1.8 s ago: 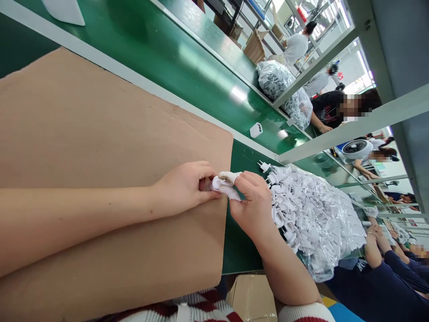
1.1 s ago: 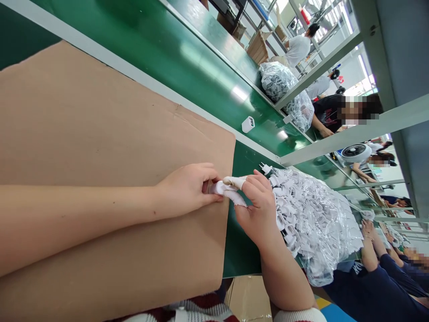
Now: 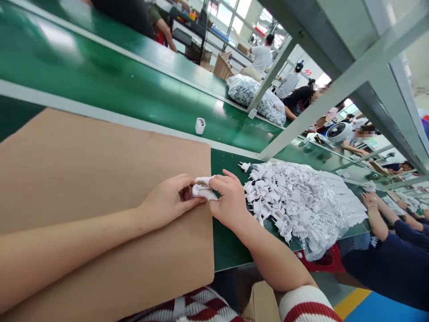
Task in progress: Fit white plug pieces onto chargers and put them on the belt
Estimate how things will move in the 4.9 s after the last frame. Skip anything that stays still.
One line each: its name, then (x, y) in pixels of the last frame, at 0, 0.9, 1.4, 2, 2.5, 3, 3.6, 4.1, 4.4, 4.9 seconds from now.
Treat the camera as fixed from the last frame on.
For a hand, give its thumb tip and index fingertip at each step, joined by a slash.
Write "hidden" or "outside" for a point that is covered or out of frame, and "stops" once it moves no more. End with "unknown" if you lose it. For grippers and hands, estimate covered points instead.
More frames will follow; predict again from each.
white charger body: (190, 191) (113, 120) (63, 75) stops
white two-pin plug piece: (200, 189) (134, 131) (51, 58) stops
white charger body: (200, 126) (200, 126) (206, 163) (190, 185) (191, 187) (194, 187) (160, 111) (114, 94) stops
white two-pin plug piece: (245, 166) (235, 173) (227, 171) (204, 184) (205, 186) (206, 186) (162, 106) (118, 86) stops
left hand: (207, 196)/(196, 196) (183, 113)/(167, 96) (208, 169)/(207, 161) (205, 189)/(202, 186) (203, 188)/(202, 189) (203, 189)/(202, 187) (167, 115)/(163, 114) (143, 107)/(120, 86) (111, 134)/(76, 114) (114, 141)/(83, 124)
right hand: (212, 195)/(204, 193) (242, 179)/(237, 170) (227, 180)/(226, 167) (208, 182)/(202, 175) (204, 181)/(199, 178) (205, 184)/(203, 182) (188, 207)/(185, 184) (181, 211)/(182, 192) (185, 205)/(182, 191) (193, 195)/(185, 187)

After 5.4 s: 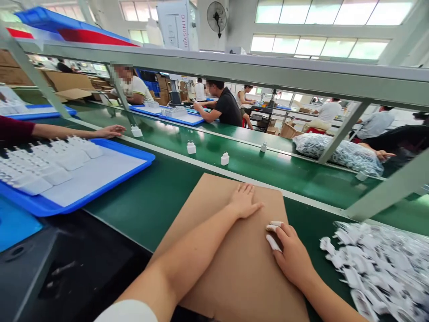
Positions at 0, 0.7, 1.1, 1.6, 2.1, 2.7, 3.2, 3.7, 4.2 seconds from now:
left hand: (263, 203)/(254, 187) (260, 200)/(246, 185) (259, 201)/(245, 186) (256, 201)/(244, 186) stops
right hand: (273, 239)/(265, 231) (277, 242)/(268, 234) (273, 239)/(269, 238) (276, 238)/(273, 238) (270, 240)/(268, 237) (273, 242)/(269, 239) (275, 243)/(269, 240) (275, 244)/(271, 242) (277, 243)/(271, 242)

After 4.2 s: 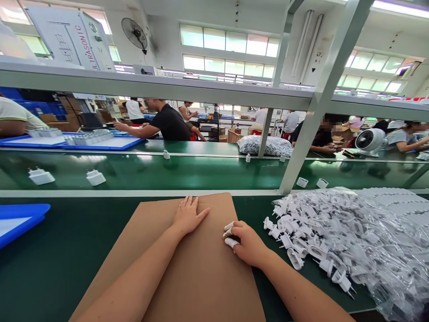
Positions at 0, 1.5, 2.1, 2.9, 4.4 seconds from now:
right hand: (229, 241)/(224, 243) (229, 242)/(223, 242) (228, 243)/(223, 243) (229, 244)/(223, 243) (242, 221)/(243, 208)

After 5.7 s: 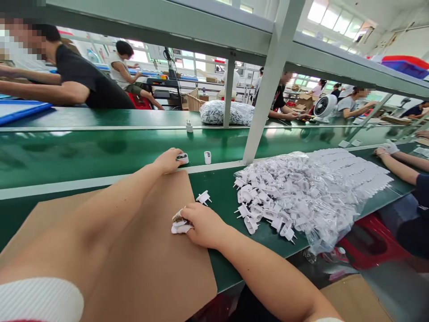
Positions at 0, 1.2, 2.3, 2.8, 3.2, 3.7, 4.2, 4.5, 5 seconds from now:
white charger body: (182, 159) (112, 228) (63, 238) (102, 237) (151, 198) (44, 192) stops
white two-pin plug piece: (179, 224) (102, 226) (105, 228) (117, 230) (156, 193) (133, 159) stops
white charger body: (208, 157) (208, 157) (208, 157) (208, 157) (208, 157) (178, 176) (145, 196) (152, 227) (143, 227)
white two-pin plug piece: (204, 198) (204, 198) (204, 198) (204, 198) (204, 198) (198, 193) (191, 194) (180, 210) (175, 215)
left hand: (186, 162)/(186, 156) (181, 221)/(184, 220) (181, 221)/(183, 220) (184, 222)/(182, 221) (183, 196)/(181, 195) (159, 155)/(146, 150) (168, 191)/(168, 185) (185, 229)/(185, 213) (181, 224)/(179, 223)
right hand: (188, 227)/(179, 225) (187, 215)/(175, 214) (190, 216)/(180, 218) (193, 216)/(180, 218) (194, 202)/(192, 183) (196, 200)/(201, 183) (193, 199)/(186, 192) (190, 212)/(178, 206) (188, 214)/(175, 212)

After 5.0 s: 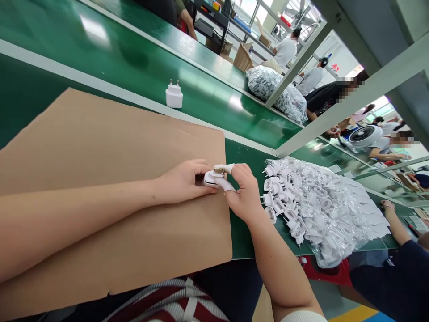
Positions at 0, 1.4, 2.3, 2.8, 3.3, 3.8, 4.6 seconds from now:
white charger body: (204, 181) (205, 182) (212, 180) (210, 177) (222, 163) (200, 147) (219, 157)
white two-pin plug piece: (213, 177) (211, 168) (214, 167) (211, 171) (215, 170) (207, 174) (210, 174)
left hand: (219, 190)/(212, 186) (217, 183)/(215, 176) (216, 174)/(217, 183) (218, 175)/(214, 192) (217, 176)/(209, 192) (202, 147)/(198, 194) (218, 188)/(217, 198)
right hand: (226, 183)/(217, 176) (215, 179)/(216, 167) (220, 181)/(221, 171) (215, 181)/(218, 175) (222, 182)/(222, 171) (215, 185)/(215, 176) (221, 180)/(222, 171)

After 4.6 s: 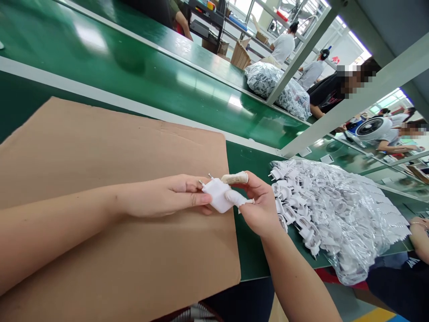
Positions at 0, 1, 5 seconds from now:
white charger body: (221, 198) (209, 159) (104, 67)
white two-pin plug piece: (211, 185) (212, 150) (94, 48)
left hand: (222, 203)/(221, 213) (211, 160)/(207, 154) unknown
right hand: (224, 191)/(224, 181) (215, 194)/(215, 177) (261, 177)/(255, 165)

